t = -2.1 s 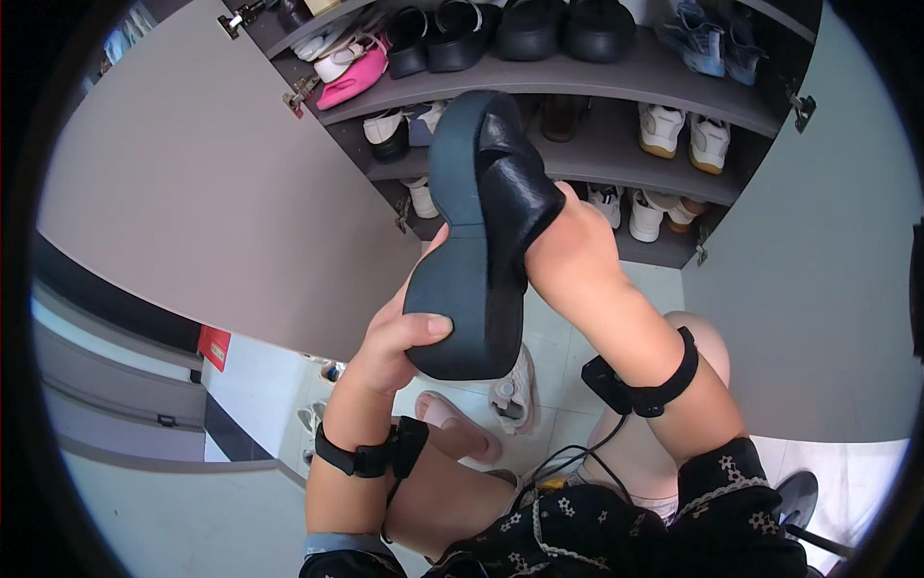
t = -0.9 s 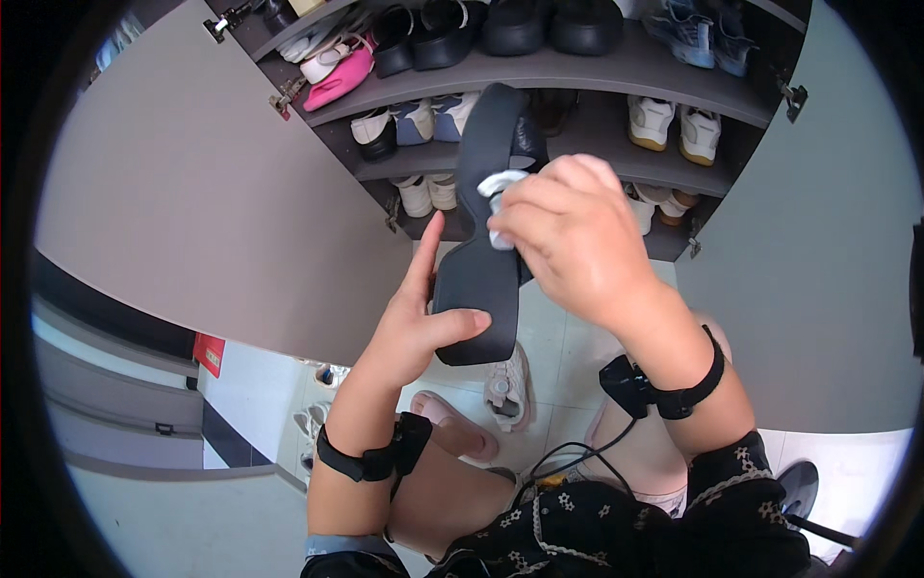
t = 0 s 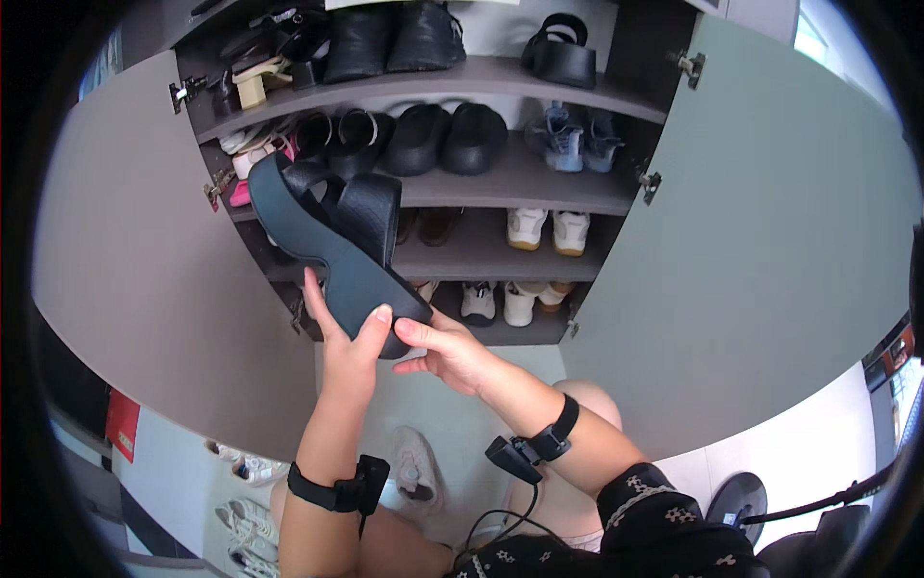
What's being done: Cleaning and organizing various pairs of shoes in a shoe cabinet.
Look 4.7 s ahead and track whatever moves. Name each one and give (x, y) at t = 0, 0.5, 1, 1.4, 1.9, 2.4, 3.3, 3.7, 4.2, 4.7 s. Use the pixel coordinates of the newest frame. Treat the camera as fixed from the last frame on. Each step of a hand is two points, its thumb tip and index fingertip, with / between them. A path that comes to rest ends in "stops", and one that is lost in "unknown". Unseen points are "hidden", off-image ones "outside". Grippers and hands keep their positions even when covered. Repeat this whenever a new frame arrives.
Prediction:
black platform sandal: (341, 249) (577, 120) (640, 83) (634, 70) (615, 62) stops
black platform sandal: (560, 53) (560, 53) (560, 53) (560, 53) (547, 46) (529, 43) (322, 289) (328, 288) (308, 274) (377, 300)
white cleaning wipe: hidden hidden hidden hidden hidden hidden (400, 290) (337, 300) (335, 354) (384, 312)
left hand: (376, 308)/(313, 268) (352, 299)/(389, 331) (407, 319)/(405, 290) (412, 328)/(412, 298) (417, 327)/(422, 311) (399, 317)/(405, 302) (302, 301)/(328, 293) (309, 306)/(324, 293) (295, 294)/(325, 287) (341, 317)/(371, 309)
right hand: (402, 320)/(395, 303) (621, 188)/(597, 182) (631, 118)/(688, 115) (628, 85)/(669, 98) (565, 59)/(606, 56) (552, 85)/(610, 71) (403, 252)/(408, 255) (356, 324)/(343, 299) (375, 384)/(344, 363) (415, 311)/(380, 296)

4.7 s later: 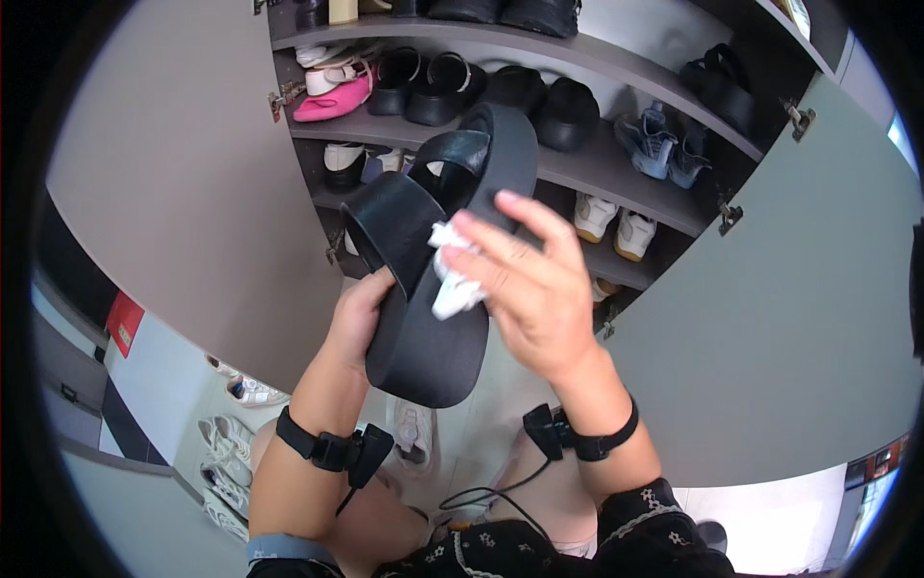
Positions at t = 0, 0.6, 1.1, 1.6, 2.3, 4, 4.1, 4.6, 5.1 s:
black platform sandal: (439, 253) (397, 243) (385, 242) (387, 248) (432, 257) (422, 232) (419, 228) (402, 216) (378, 221)
white cleaning wipe: (455, 270) (415, 269) (449, 307) (421, 292) (426, 293) (412, 285) (402, 279) (394, 285) (434, 305)
left hand: (395, 262)/(429, 261) (366, 248)/(402, 246) (359, 248)/(394, 246) (363, 253)/(402, 247) (391, 251)/(398, 241) (370, 250)/(398, 229) (368, 250)/(396, 230) (357, 243)/(369, 220) (334, 230)/(344, 217)
right hand: (486, 277)/(456, 252) (437, 311)/(416, 282) (457, 296)/(444, 274) (444, 331)/(416, 308) (440, 321)/(425, 301) (420, 298)/(410, 273) (419, 299)/(408, 274) (413, 319)/(402, 296) (459, 318)/(442, 306)

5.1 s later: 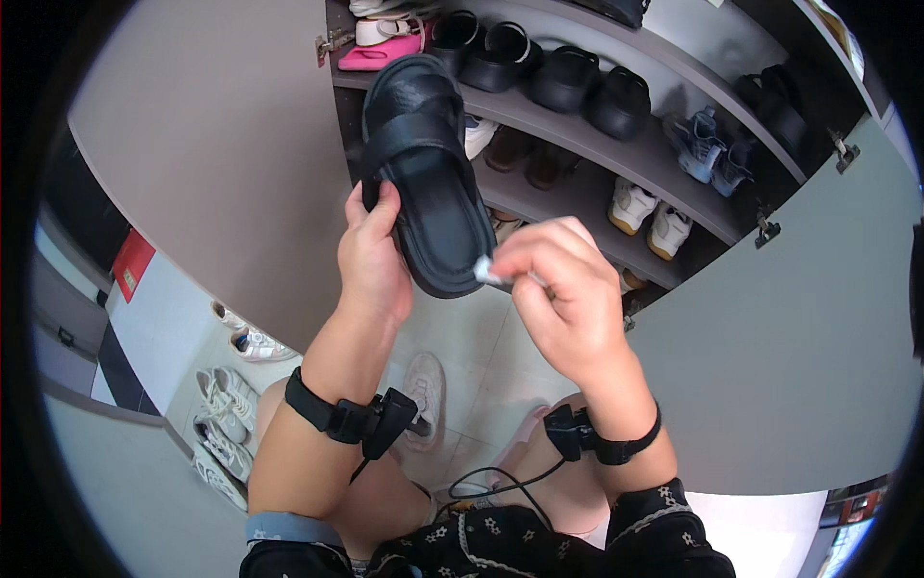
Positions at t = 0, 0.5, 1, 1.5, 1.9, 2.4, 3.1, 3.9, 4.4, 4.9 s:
black platform sandal: (426, 176) (443, 179) (481, 164) (477, 169) (458, 179) (484, 194) (493, 227) (449, 192) (471, 217) (401, 186)
white cleaning wipe: (488, 270) (463, 261) (531, 220) (471, 229) (491, 213) (601, 199) (488, 185) (618, 183) (611, 159) (528, 233)
left hand: (379, 179)/(388, 168) (434, 193)/(412, 169) (452, 228)/(416, 144) (464, 228)/(409, 147) (440, 234)/(390, 153) (431, 253)/(400, 143) (435, 273)/(424, 160) (404, 250)/(357, 148) (421, 283)/(383, 174) (336, 197)/(382, 178)
right hand: (511, 288)/(498, 272) (497, 268)/(483, 249) (542, 222)/(528, 184) (479, 265)/(461, 221) (505, 237)/(502, 199) (605, 206)/(604, 190) (482, 246)/(482, 198) (629, 193)/(631, 171) (601, 193)/(618, 152) (557, 234)/(557, 206)

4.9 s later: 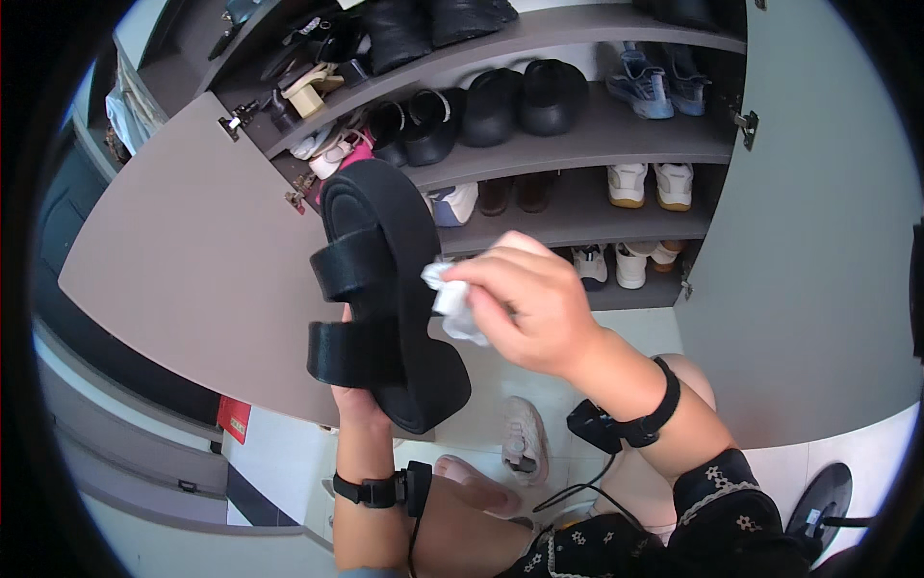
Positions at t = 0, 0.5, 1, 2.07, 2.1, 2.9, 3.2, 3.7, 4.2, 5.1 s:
black platform sandal: (384, 293) (408, 324) (432, 333) (424, 313) (425, 313) (388, 303) (428, 305) (454, 307) (444, 293) (488, 278)
white cleaning wipe: (455, 301) (493, 291) (484, 263) (470, 238) (469, 239) (449, 340) (486, 258) (447, 273) (480, 255) (569, 217)
left hand: (339, 326)/(370, 293) (394, 374)/(400, 302) (399, 372)/(379, 315) (398, 355)/(373, 301) (400, 354)/(375, 300) (375, 352)/(377, 314) (398, 348)/(397, 305) (436, 357)/(405, 295) (430, 350)/(364, 290) (346, 325)/(351, 300)
right hand: (485, 285)/(465, 268) (486, 276)/(496, 262) (493, 256)/(504, 251) (519, 248)/(505, 235) (510, 254)/(496, 243) (475, 320)/(448, 312) (508, 251)/(489, 226) (466, 310)/(450, 295) (510, 270)/(502, 263) (535, 214)/(538, 216)

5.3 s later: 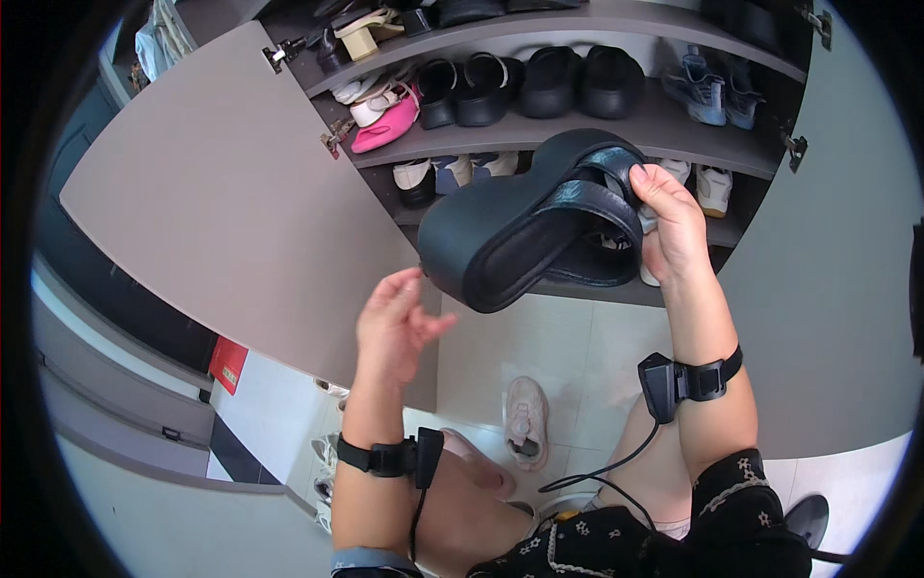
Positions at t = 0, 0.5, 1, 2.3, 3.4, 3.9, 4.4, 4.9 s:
black platform sandal: (534, 221) (508, 230) (506, 260) (474, 202) (591, 236) (695, 89) (698, 6) outside
white cleaning wipe: (648, 217) (617, 180) (505, 239) (523, 309) (627, 298) (742, 176) (725, 4) hidden
left hand: (402, 274)/(428, 271) (413, 263)/(455, 250) (456, 271)/(462, 266) (378, 263)/(433, 242) (570, 310)/(535, 253) (530, 286)/(532, 293) (522, 295)/(524, 297) (549, 298)/(546, 302)
right hand: (634, 170)/(627, 174) (628, 168)/(619, 164) (525, 267)/(510, 245) (492, 267)/(502, 268) (625, 258)/(637, 271) (744, 121)/(751, 147) outside/(725, 8) (686, 16)/outside

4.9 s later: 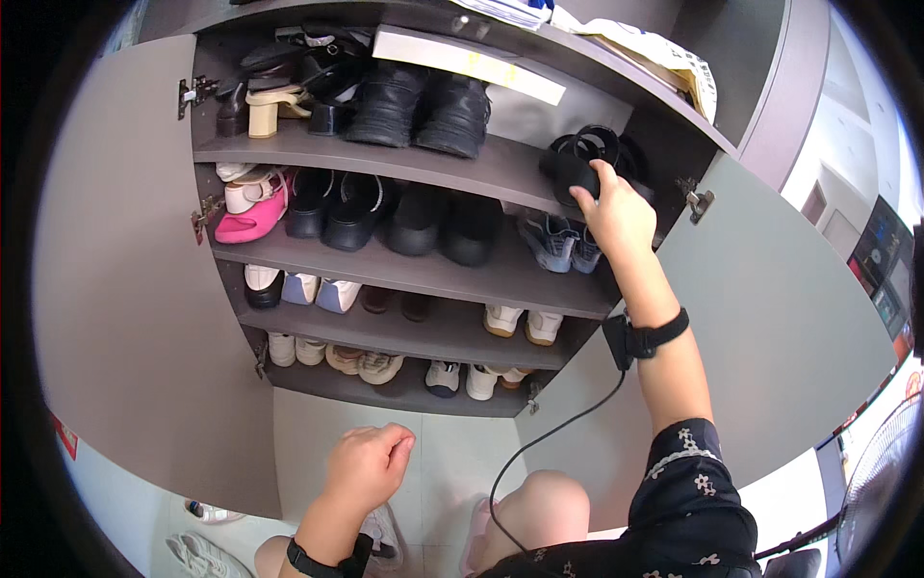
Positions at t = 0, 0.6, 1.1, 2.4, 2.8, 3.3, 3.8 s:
white cleaning wipe: hidden hidden hidden (434, 394) (421, 401) (438, 384) (453, 375)
left hand: (410, 442)/(406, 445) (423, 433)/(419, 434) (416, 446)/(414, 443) (321, 447)/(318, 426) (248, 426)/(240, 396) (228, 295)/(233, 264) (330, 519)/(332, 519)
right hand: (573, 191)/(596, 163) (568, 166)/(591, 154) (631, 212)/(638, 209) (430, 367)/(423, 369) (413, 388)/(409, 370) (436, 358)/(423, 353) (452, 349)/(439, 341)

